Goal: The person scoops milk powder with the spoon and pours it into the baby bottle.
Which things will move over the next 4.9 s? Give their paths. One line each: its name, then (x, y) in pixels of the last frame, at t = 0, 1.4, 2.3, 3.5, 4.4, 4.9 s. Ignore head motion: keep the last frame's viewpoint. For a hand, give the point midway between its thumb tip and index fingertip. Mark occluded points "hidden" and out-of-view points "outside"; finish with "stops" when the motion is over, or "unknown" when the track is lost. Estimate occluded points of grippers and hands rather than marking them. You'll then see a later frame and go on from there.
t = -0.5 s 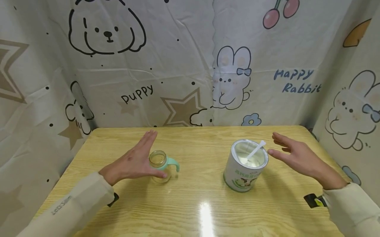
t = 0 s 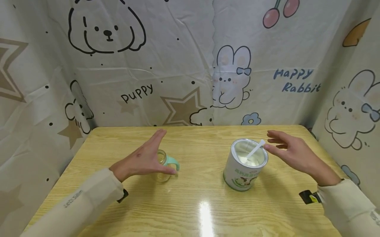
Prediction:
left hand: (172, 148) (197, 152) (215, 156) (238, 159) (244, 156) (243, 156)
right hand: (263, 138) (261, 139) (260, 142) (257, 146) (252, 147) (256, 142)

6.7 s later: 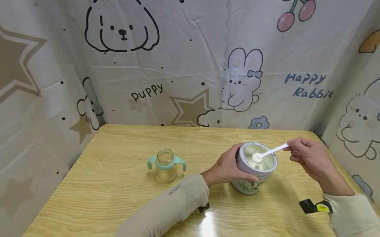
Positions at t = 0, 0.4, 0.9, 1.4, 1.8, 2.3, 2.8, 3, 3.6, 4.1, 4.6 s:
white plastic measuring spoon: (271, 152) (272, 149) (272, 143) (265, 141) (258, 138) (248, 137) (236, 136) (231, 135) (216, 136) (204, 137) (194, 138)
left hand: (251, 160) (242, 155) (229, 150) (221, 149) (216, 145) (205, 143) (195, 142) (190, 142) (179, 146) (175, 154) (173, 157)
right hand: (283, 143) (285, 140) (285, 135) (279, 132) (273, 130) (262, 128) (250, 127) (245, 127) (231, 128) (220, 129) (210, 131)

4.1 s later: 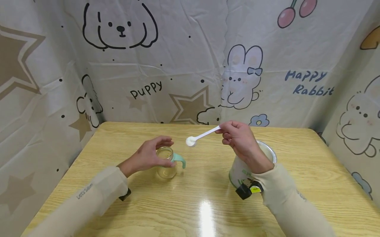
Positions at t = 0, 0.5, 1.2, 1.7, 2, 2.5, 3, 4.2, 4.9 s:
white plastic measuring spoon: (203, 135) (193, 136) (183, 140) (178, 145) (176, 149) (175, 150) (176, 149) (179, 145) (189, 136)
right hand: (219, 127) (209, 129) (199, 134) (192, 139) (189, 143) (186, 145) (188, 145) (193, 139) (205, 133)

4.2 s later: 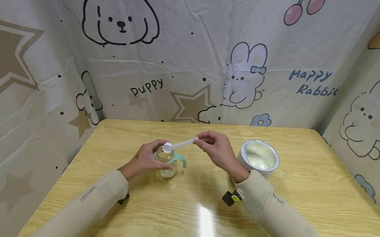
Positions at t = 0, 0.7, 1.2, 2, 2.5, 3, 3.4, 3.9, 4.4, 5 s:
white plastic measuring spoon: (180, 145) (190, 137) (198, 135) (213, 134) (222, 134) (231, 134) (237, 134) (246, 136) (254, 138) (261, 141)
left hand: (172, 154) (173, 147) (175, 145) (183, 144) (190, 144) (198, 145) (204, 145) (212, 147) (217, 148) (223, 150)
right hand: (195, 140) (207, 133) (214, 132) (230, 131) (240, 131) (249, 132) (255, 133) (265, 135) (272, 135) (279, 139)

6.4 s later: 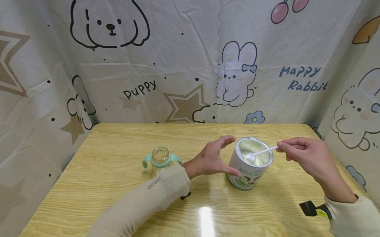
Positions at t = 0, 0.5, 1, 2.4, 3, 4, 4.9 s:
white plastic measuring spoon: (262, 152) (260, 152) (254, 152) (255, 149) (263, 148) (266, 145) (261, 141)
left hand: (236, 154) (243, 155) (246, 154) (246, 154) (246, 154) (237, 151) (225, 151)
right hand: (276, 144) (270, 145) (259, 147) (267, 140) (278, 143) (282, 139) (276, 135)

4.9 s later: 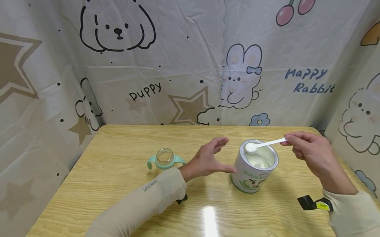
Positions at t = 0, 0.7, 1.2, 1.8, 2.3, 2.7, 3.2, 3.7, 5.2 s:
white plastic measuring spoon: (266, 144) (258, 143) (250, 142) (243, 141) (236, 140) (228, 138) (218, 139) (209, 139) (180, 143)
left hand: (230, 153) (224, 151) (219, 150) (213, 147) (207, 146) (200, 145) (190, 145) (183, 146) (171, 155)
right hand: (281, 137) (273, 135) (265, 134) (258, 133) (251, 131) (243, 130) (233, 130) (224, 130) (194, 137)

